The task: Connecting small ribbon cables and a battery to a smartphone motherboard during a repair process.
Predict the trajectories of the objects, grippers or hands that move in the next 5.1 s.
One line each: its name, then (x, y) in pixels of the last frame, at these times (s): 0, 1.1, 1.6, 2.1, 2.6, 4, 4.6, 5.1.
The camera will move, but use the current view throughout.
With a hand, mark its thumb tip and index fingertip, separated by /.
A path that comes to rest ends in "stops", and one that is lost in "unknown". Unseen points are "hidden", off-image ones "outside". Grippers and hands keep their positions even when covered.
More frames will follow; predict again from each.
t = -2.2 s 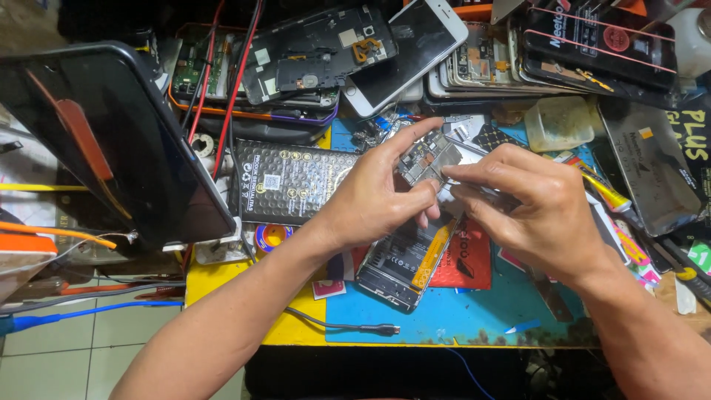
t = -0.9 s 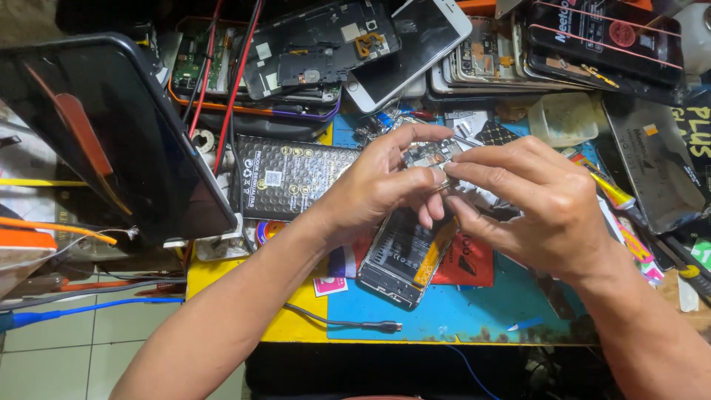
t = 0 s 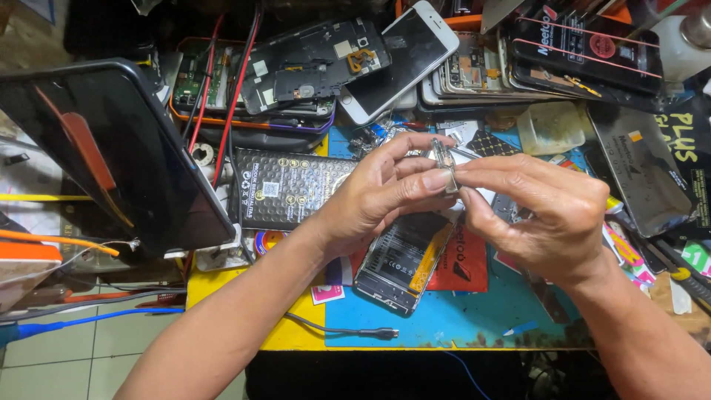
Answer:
small metal shield cover: hidden hidden (471, 162) (500, 160) (510, 180) hidden hidden hidden
left hand: (440, 180)/(453, 145) (442, 181)/(446, 155) (435, 186)/(455, 141) (428, 191)/(458, 147) (429, 168)/(453, 152) (437, 171)/(446, 147) (445, 171)/(459, 145) unknown
right hand: (464, 181)/(461, 177) (464, 186)/(460, 182) (497, 163)/(491, 165) (529, 147)/(523, 146) (536, 142)/(534, 146) (523, 168)/(494, 148) (517, 184)/(497, 161) (543, 133)/(543, 123)

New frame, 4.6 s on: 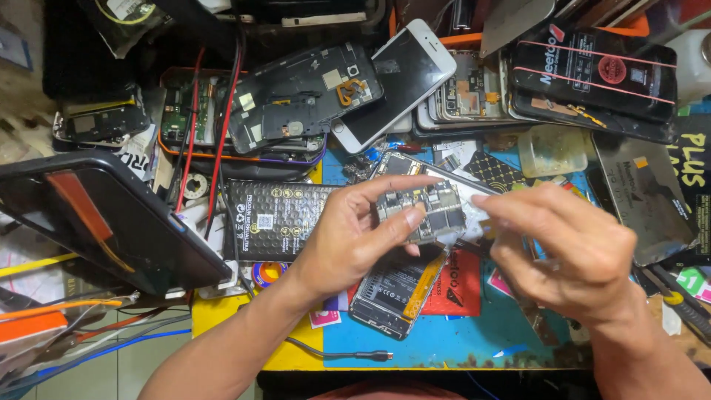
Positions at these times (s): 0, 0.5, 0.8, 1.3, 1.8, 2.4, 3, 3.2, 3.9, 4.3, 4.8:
smartphone motherboard: (422, 213) (421, 206) (420, 202) (418, 195) (426, 201) (434, 208) (436, 213) (435, 215) (434, 220) (431, 219) (430, 215)
small metal shield cover: hidden hidden hidden (492, 173) (445, 161) stops
right hand: (500, 225)/(481, 205) (529, 173)/(528, 167) (522, 173)/(545, 158) (503, 184)/(513, 186) (463, 222)/(462, 172) (461, 219)/(460, 183) (463, 214)/(463, 189) (463, 214)/(462, 189) (464, 215)/(462, 191) (467, 216)/(449, 192) (468, 219)/(459, 203)

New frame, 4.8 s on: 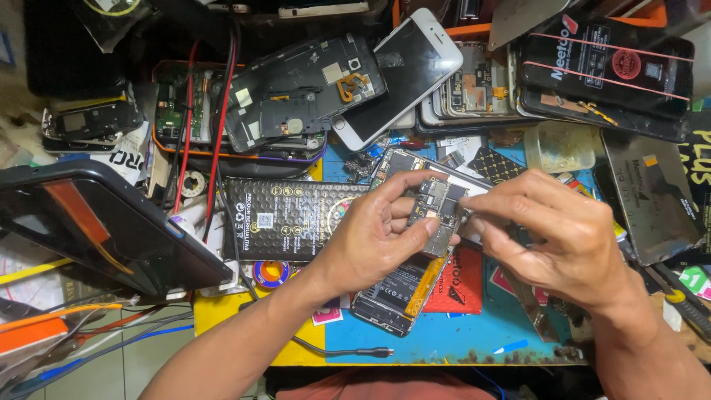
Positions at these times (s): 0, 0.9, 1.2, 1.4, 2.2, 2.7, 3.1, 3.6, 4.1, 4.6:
left hand: (437, 225)/(446, 179) (431, 218)/(443, 173) (433, 220)/(444, 171) (432, 218)/(444, 171) (425, 215)/(444, 171) (421, 213)/(443, 166) (421, 215)/(447, 165) (428, 226)/(440, 188) stops
right hand: (477, 220)/(468, 204) (480, 230)/(450, 205) (494, 202)/(485, 183) (512, 186)/(502, 170) (489, 221)/(469, 204) (485, 238)/(455, 218) (492, 210)/(477, 198) (479, 216)/(477, 185) (480, 215)/(480, 193) (473, 241)/(448, 219)

